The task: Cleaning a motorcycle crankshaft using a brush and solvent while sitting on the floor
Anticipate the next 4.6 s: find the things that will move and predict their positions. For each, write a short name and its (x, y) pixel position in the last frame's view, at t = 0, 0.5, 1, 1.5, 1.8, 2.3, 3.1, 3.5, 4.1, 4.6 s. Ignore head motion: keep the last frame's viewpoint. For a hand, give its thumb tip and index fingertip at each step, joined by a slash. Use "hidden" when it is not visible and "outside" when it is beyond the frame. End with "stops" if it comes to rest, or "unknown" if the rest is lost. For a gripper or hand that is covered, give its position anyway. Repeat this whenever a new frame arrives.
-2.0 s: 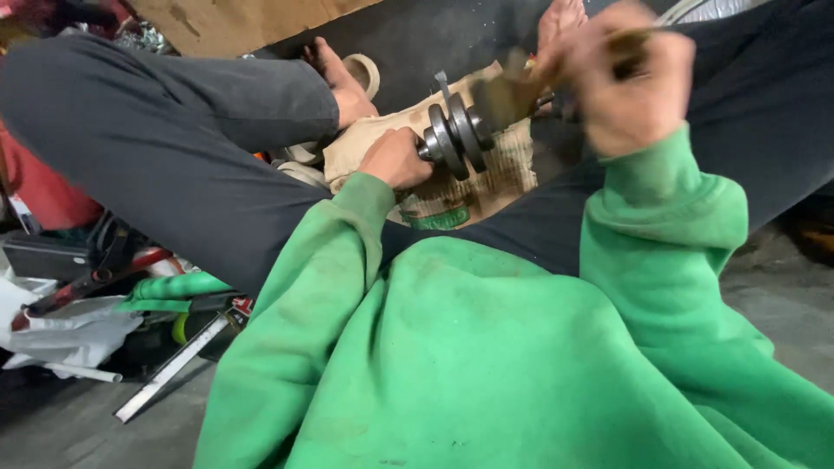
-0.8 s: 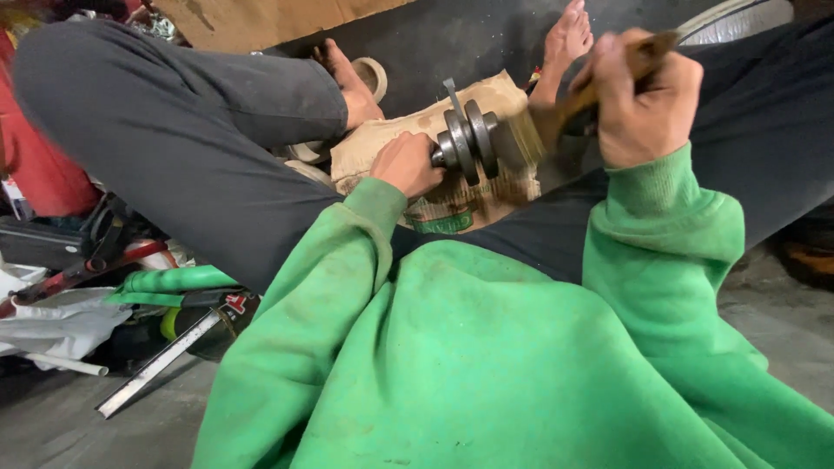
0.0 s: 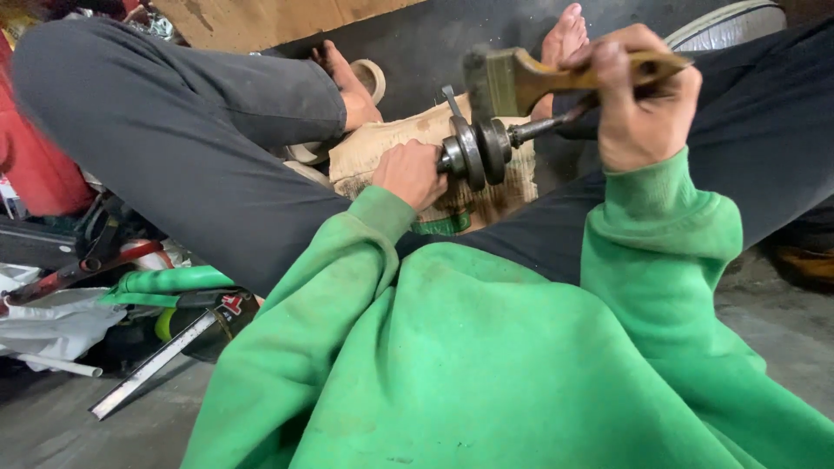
steel motorcycle crankshaft: (478, 151) (472, 141) (478, 154) (471, 150) (468, 139) (463, 131) (458, 117) (455, 121) (465, 134) (471, 144)
wooden-handled paintbrush: (560, 78) (577, 126) (587, 112) (570, 95) (566, 78) (567, 112) (559, 100) (568, 86) (544, 103) (571, 131)
left hand: (437, 175)/(427, 169) (431, 164)/(427, 143) (436, 161)/(435, 147) (426, 173)/(430, 154) (426, 167)/(423, 159) (423, 167)/(422, 161) (420, 161)/(420, 155) (421, 163)/(425, 152) (431, 164)/(422, 157) (428, 174)/(423, 164)
right hand: (606, 46)/(585, 62) (660, 43)/(631, 54) (646, 35)/(620, 70) (601, 42)/(583, 75) (601, 42)/(590, 58) (595, 59)/(580, 88) (587, 65)/(586, 71) (614, 52)/(609, 58) (580, 80)/(569, 91) (582, 77)/(569, 113)

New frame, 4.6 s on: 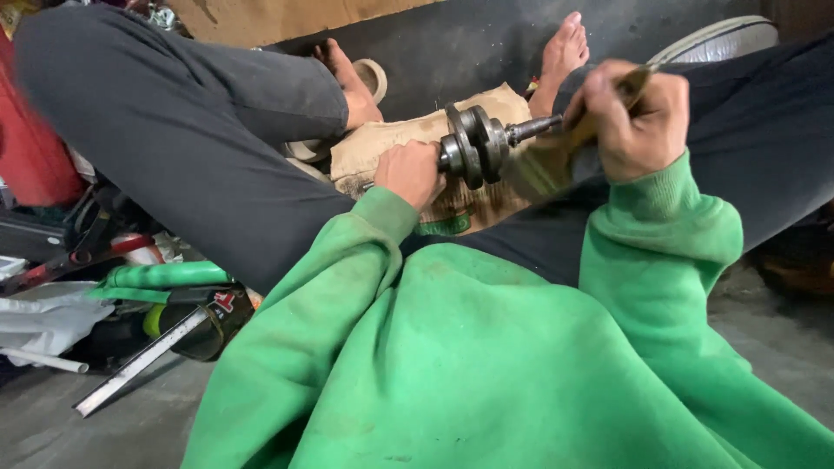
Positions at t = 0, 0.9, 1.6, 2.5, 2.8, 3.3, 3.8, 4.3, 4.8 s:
steel motorcycle crankshaft: (477, 146) (476, 147) (474, 146) (473, 151) (478, 150) (483, 170) stops
wooden-handled paintbrush: (580, 134) (577, 123) (575, 116) (572, 110) (575, 131) (578, 99) (578, 141) (584, 98) (570, 112)
left hand: (432, 173)/(428, 163) (432, 173)/(429, 161) (434, 172)/(426, 160) (432, 176)/(430, 167) (435, 179)/(433, 166) (433, 178)/(432, 176) (431, 191)/(432, 176) (433, 193)/(433, 184) (439, 196)/(440, 188)
right hand: (594, 82)/(578, 117) (621, 60)/(603, 80) (622, 54)/(596, 76) (651, 50)/(622, 65) (617, 63)/(597, 90) (635, 35)/(613, 70) (603, 61)/(590, 89) (634, 31)/(614, 69) (607, 47)/(592, 90)

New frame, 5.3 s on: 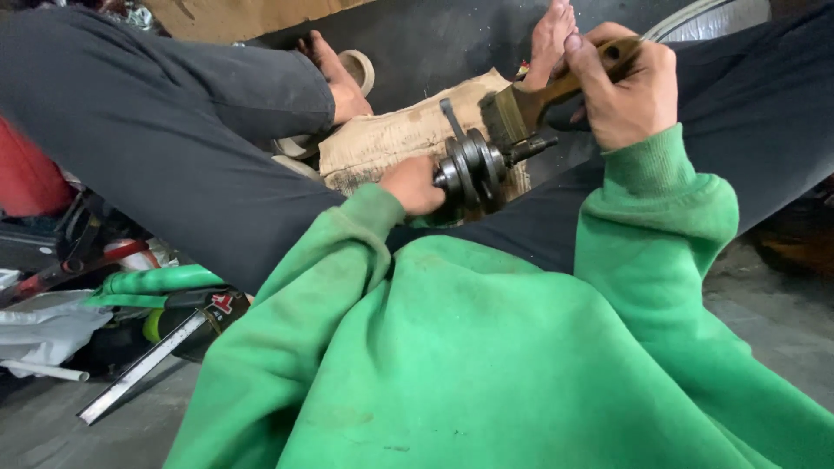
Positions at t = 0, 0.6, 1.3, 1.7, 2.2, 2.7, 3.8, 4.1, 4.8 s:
steel motorcycle crankshaft: (474, 167) (466, 138) (464, 141) (460, 137) (461, 135) (460, 136) (476, 140) (478, 142) (458, 136)
wooden-handled paintbrush: (554, 91) (568, 76) (565, 75) (554, 93) (567, 115) (560, 119) (519, 48) (459, 58) (397, 111)
left hand: (430, 195)/(432, 183) (426, 169)/(420, 157) (415, 166)/(416, 156) (414, 164)/(416, 151) (416, 160)/(416, 147) (416, 159)/(417, 148) (432, 169)/(419, 150) (442, 120)/(405, 70) (417, 111)/(402, 104)
right hand: (574, 41)/(567, 67) (634, 36)/(654, 45) (647, 30)/(614, 39) (609, 33)/(596, 33) (611, 43)/(618, 39) (615, 40)/(589, 52) (573, 2)/(573, 2) (483, 31)/(473, 33) (511, 159)/(499, 110)

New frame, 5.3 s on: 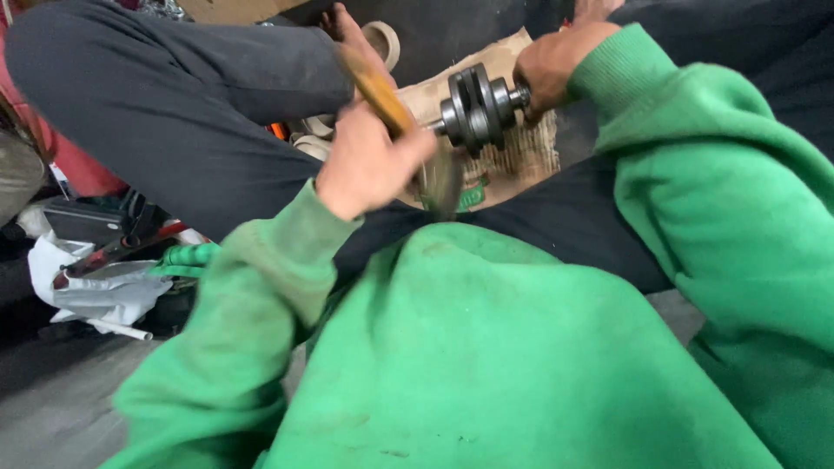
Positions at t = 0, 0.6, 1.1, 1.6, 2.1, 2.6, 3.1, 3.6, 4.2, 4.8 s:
wooden-handled paintbrush: (404, 128) (375, 105) (387, 136) (387, 153) (378, 147) (364, 129) (394, 147) (382, 154) (392, 163) (412, 161)
left hand: (423, 138)/(410, 140) (403, 93)/(392, 97) (412, 138)/(405, 138) (411, 161)/(405, 161) (403, 145)/(393, 142) (392, 118)/(381, 111) (413, 142)/(400, 132) (402, 149)/(391, 144) (415, 152)/(399, 156) (427, 172)/(418, 161)
right hand: (537, 123)/(537, 92) (536, 126)/(542, 109) (535, 121)/(545, 106) (538, 121)/(549, 107) (537, 129)/(552, 114) (534, 129)/(545, 113) (536, 123)/(544, 108) (537, 119)/(539, 106) (537, 124)/(534, 107) (535, 115)/(529, 96)

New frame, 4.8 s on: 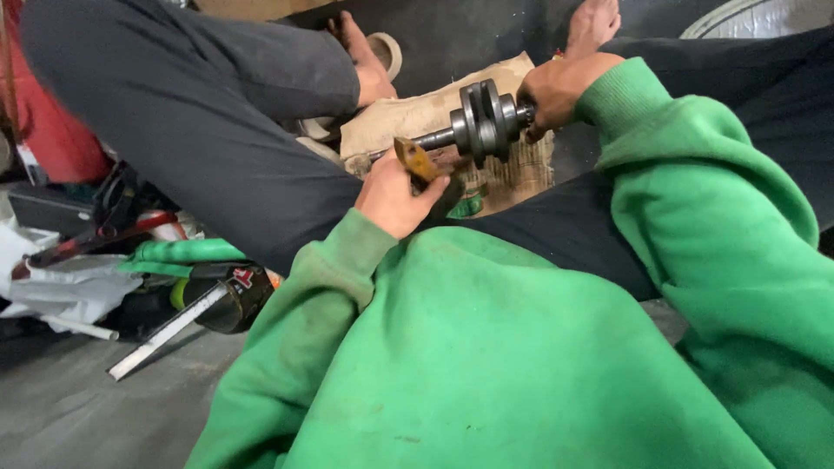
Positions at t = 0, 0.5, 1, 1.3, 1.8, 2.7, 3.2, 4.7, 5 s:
wooden-handled paintbrush: (426, 171) (403, 157) (399, 151) (415, 119) (437, 142) (387, 128) (409, 122) outside (518, 3)
left hand: (439, 182)/(431, 171) (430, 156)/(418, 153) (422, 152)/(409, 146) (447, 120)/(432, 111) (464, 141)/(443, 134) (414, 119)/(395, 122) (428, 117)/(420, 110) (444, 179)/(450, 118) (436, 162)/(435, 146)
right hand: (542, 138)/(537, 121) (546, 144)/(538, 123) (544, 144)/(532, 122) (541, 145)/(532, 122) (539, 145)/(534, 120) (526, 145)/(528, 107) (534, 125)/(523, 64) outside outside

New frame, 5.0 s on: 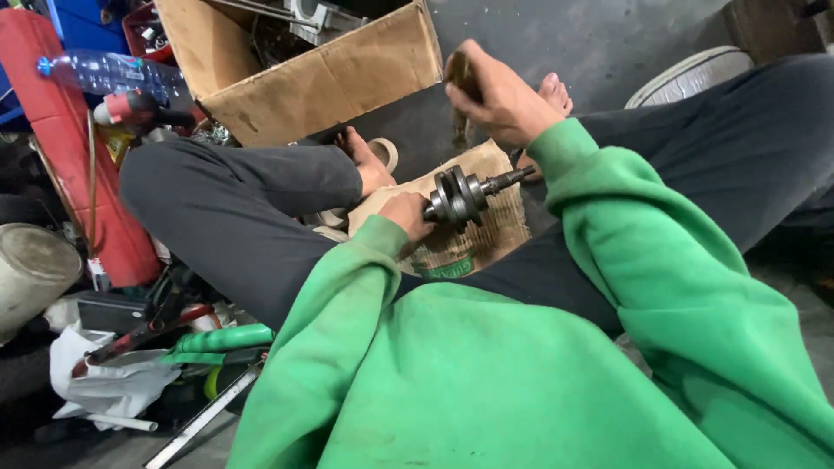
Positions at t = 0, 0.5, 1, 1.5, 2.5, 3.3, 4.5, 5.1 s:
wooden-handled paintbrush: (460, 98) (454, 97) (446, 112) (450, 112) (433, 113) (461, 90) (453, 121) (448, 119)
right hand: (452, 93)/(456, 74) (446, 78)/(446, 76) (435, 102)/(438, 88) (437, 95)/(443, 88) (423, 126)/(424, 101) (444, 73)/(453, 69) (441, 95)/(448, 90) (433, 117)/(438, 99)

